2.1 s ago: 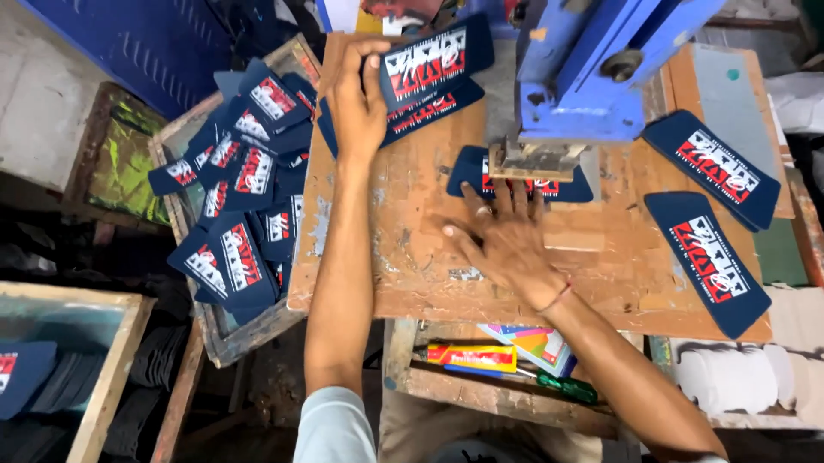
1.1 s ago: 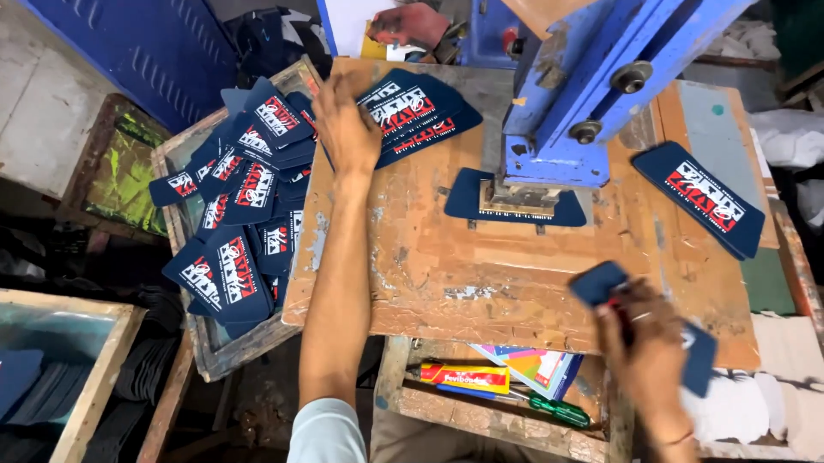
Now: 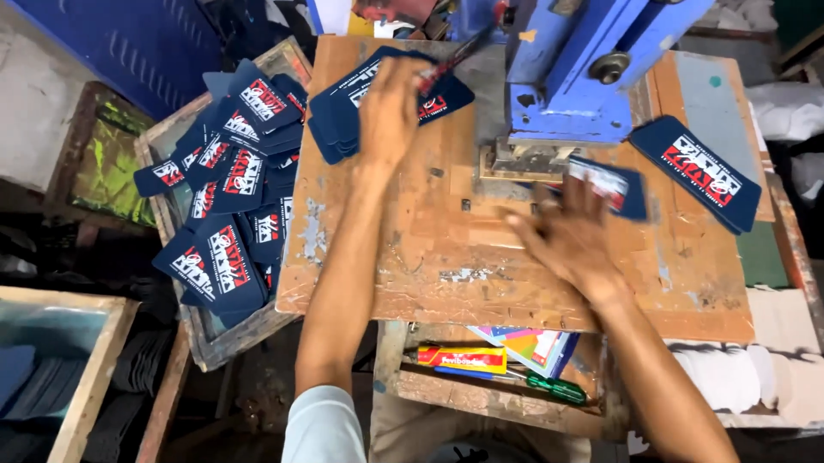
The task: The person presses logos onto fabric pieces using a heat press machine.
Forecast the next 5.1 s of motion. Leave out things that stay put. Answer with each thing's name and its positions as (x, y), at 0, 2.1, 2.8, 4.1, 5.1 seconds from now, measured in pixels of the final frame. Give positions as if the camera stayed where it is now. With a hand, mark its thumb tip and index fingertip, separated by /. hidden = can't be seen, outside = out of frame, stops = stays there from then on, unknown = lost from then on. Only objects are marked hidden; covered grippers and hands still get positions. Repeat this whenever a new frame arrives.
navy fabric piece with logo: (457, 54) (380, 99) hidden hidden hidden
navy fabric piece with logo: (590, 188) (518, 191) (432, 77) (395, 88) (395, 88)
navy fabric piece with logo: (698, 170) hidden (536, 184) (521, 187) (491, 114)
navy fabric piece with logo: hidden hidden (719, 194) (637, 246) (647, 200)
left hand: (415, 80)/(423, 65) (484, 162)/(485, 151) (393, 66)/(398, 59) (383, 87)/(368, 70) (474, 105)/(483, 85)

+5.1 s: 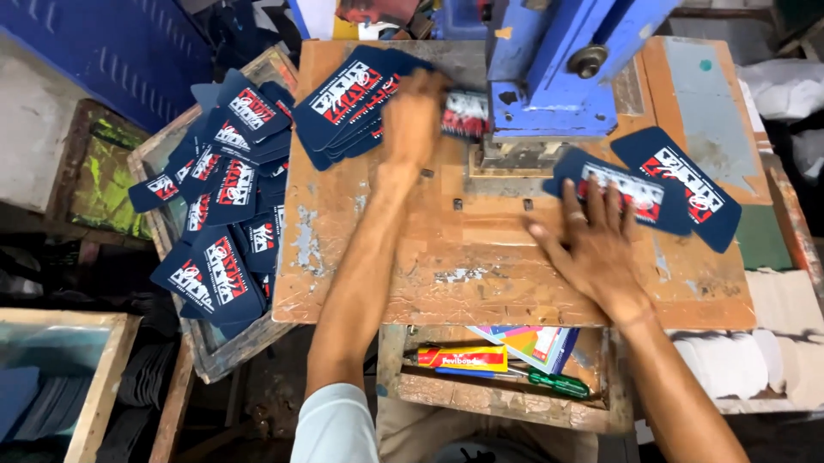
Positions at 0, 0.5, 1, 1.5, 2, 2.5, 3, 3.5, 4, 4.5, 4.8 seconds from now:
navy fabric piece with logo: (461, 113) (401, 69) (400, 61) (391, 59) (355, 87) (358, 96) hidden hidden hidden hidden hidden
navy fabric piece with logo: (621, 193) (502, 176) (498, 183) (498, 183) (498, 183) (515, 174) (388, 101) (390, 77) (389, 76) (343, 94) (366, 145)
navy fabric piece with logo: (682, 184) (682, 184) (682, 184) (677, 195) (664, 190) (631, 262) (536, 178) (500, 182) stops
left hand: (445, 105)/(452, 85) (338, 61)/(344, 50) (333, 60)/(337, 51) (326, 65)/(332, 53) (355, 94)/(341, 74) (462, 151)/(456, 143) (345, 68)/(354, 55) (332, 68)/(341, 57) (329, 68)/(339, 57) (299, 89)/(304, 78) (321, 119)/(326, 107)
right hand: (531, 231)/(565, 187) (427, 237)/(444, 188) (504, 315)/(513, 265) (674, 224)/(686, 215) (655, 215)/(677, 198) (589, 293)/(604, 268) (474, 232)/(490, 179) (443, 242)/(456, 194) (496, 312)/(501, 270) stops

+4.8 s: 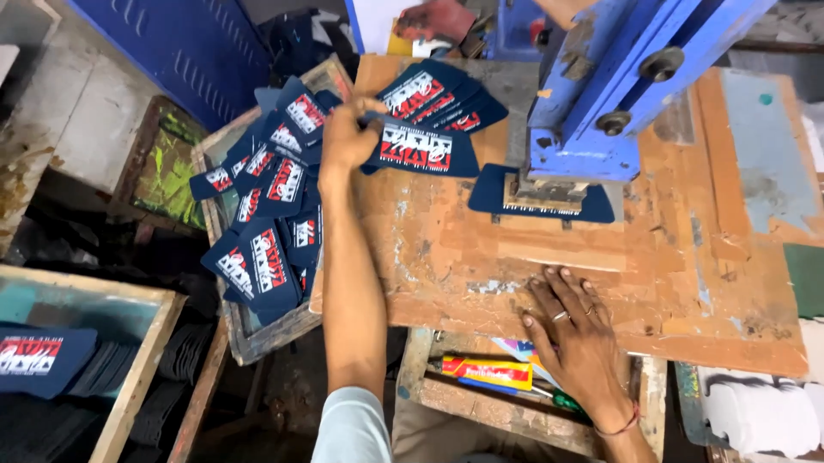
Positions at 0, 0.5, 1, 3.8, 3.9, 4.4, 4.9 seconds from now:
navy fabric piece with logo: (541, 195) (541, 195) (569, 188) (417, 156) stops
fanned bunch of navy logo pieces: (431, 103) (431, 103) (431, 103) (433, 100) (431, 99) (324, 134) (280, 158)
left hand: (373, 120)/(380, 109) (477, 134)/(458, 140) (531, 145)/(519, 139) (399, 109)/(358, 91) (400, 117)/(361, 102) (298, 147)/(274, 140) (249, 187)/(225, 195)

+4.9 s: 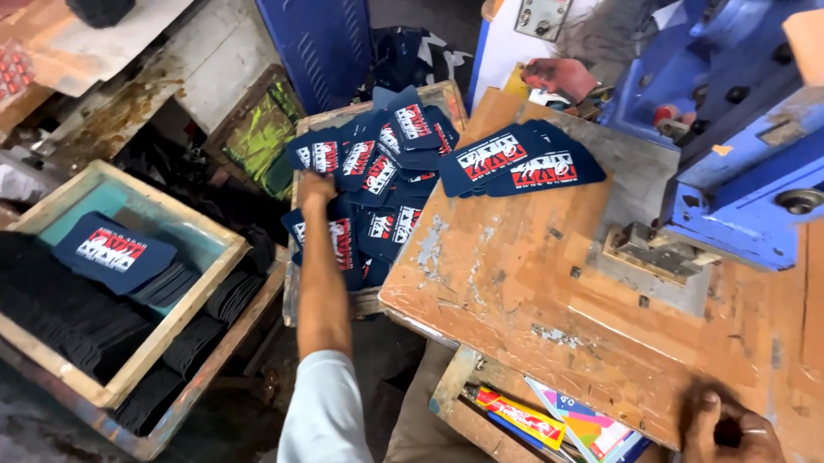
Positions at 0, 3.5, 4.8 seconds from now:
thick stack of navy logo pieces: (126, 260) (169, 245) (169, 233)
left hand: (332, 174)/(308, 175) (191, 240)/(158, 287) (192, 227)/(153, 277)

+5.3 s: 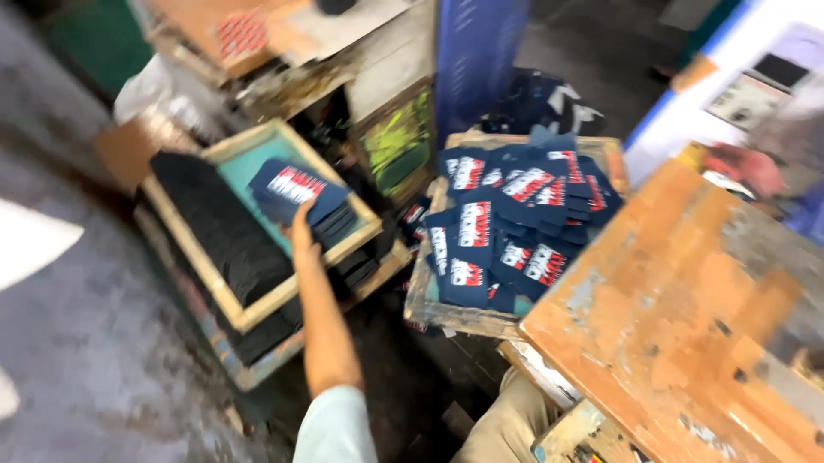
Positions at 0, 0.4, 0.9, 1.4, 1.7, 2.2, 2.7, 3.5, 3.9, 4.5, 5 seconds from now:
thick stack of navy logo pieces: (303, 201) (310, 186) (796, 424) outside outside outside outside outside outside outside outside
left hand: (309, 200)/(289, 199) (317, 213)/(316, 199) outside/(702, 330) outside outside outside outside outside outside outside outside

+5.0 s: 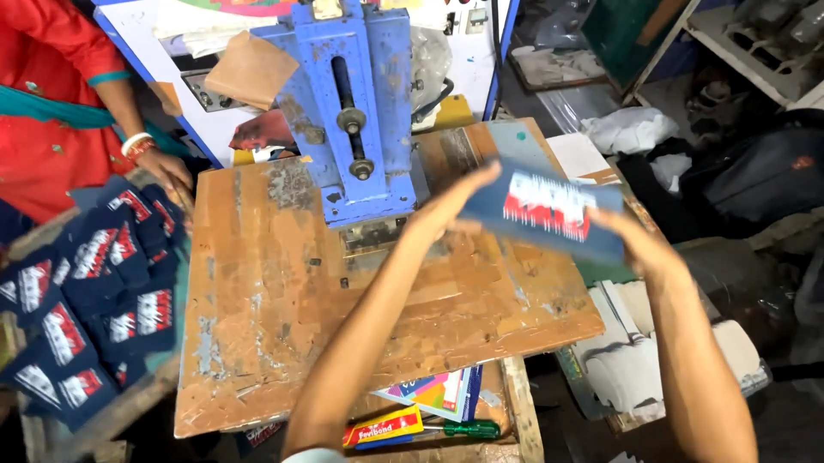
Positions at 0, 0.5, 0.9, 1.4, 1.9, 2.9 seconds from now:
thick stack of navy logo pieces: (543, 216) (490, 148) (494, 151) (494, 151) (494, 151) hidden
navy fabric piece with logo: hidden (492, 132) (497, 137) (505, 283) (392, 239) (395, 266)
left hand: (501, 191)/(492, 186) (411, 348)/(396, 306) (347, 350)/(330, 332) (350, 343)/(335, 329) (350, 339)/(336, 324) (375, 321)/(358, 283)
right hand: (593, 215)/(579, 205) (527, 138)/(533, 148) (508, 172)/(504, 139) (492, 328)/(506, 292) (383, 299)/(388, 252) (491, 416)/(488, 402)

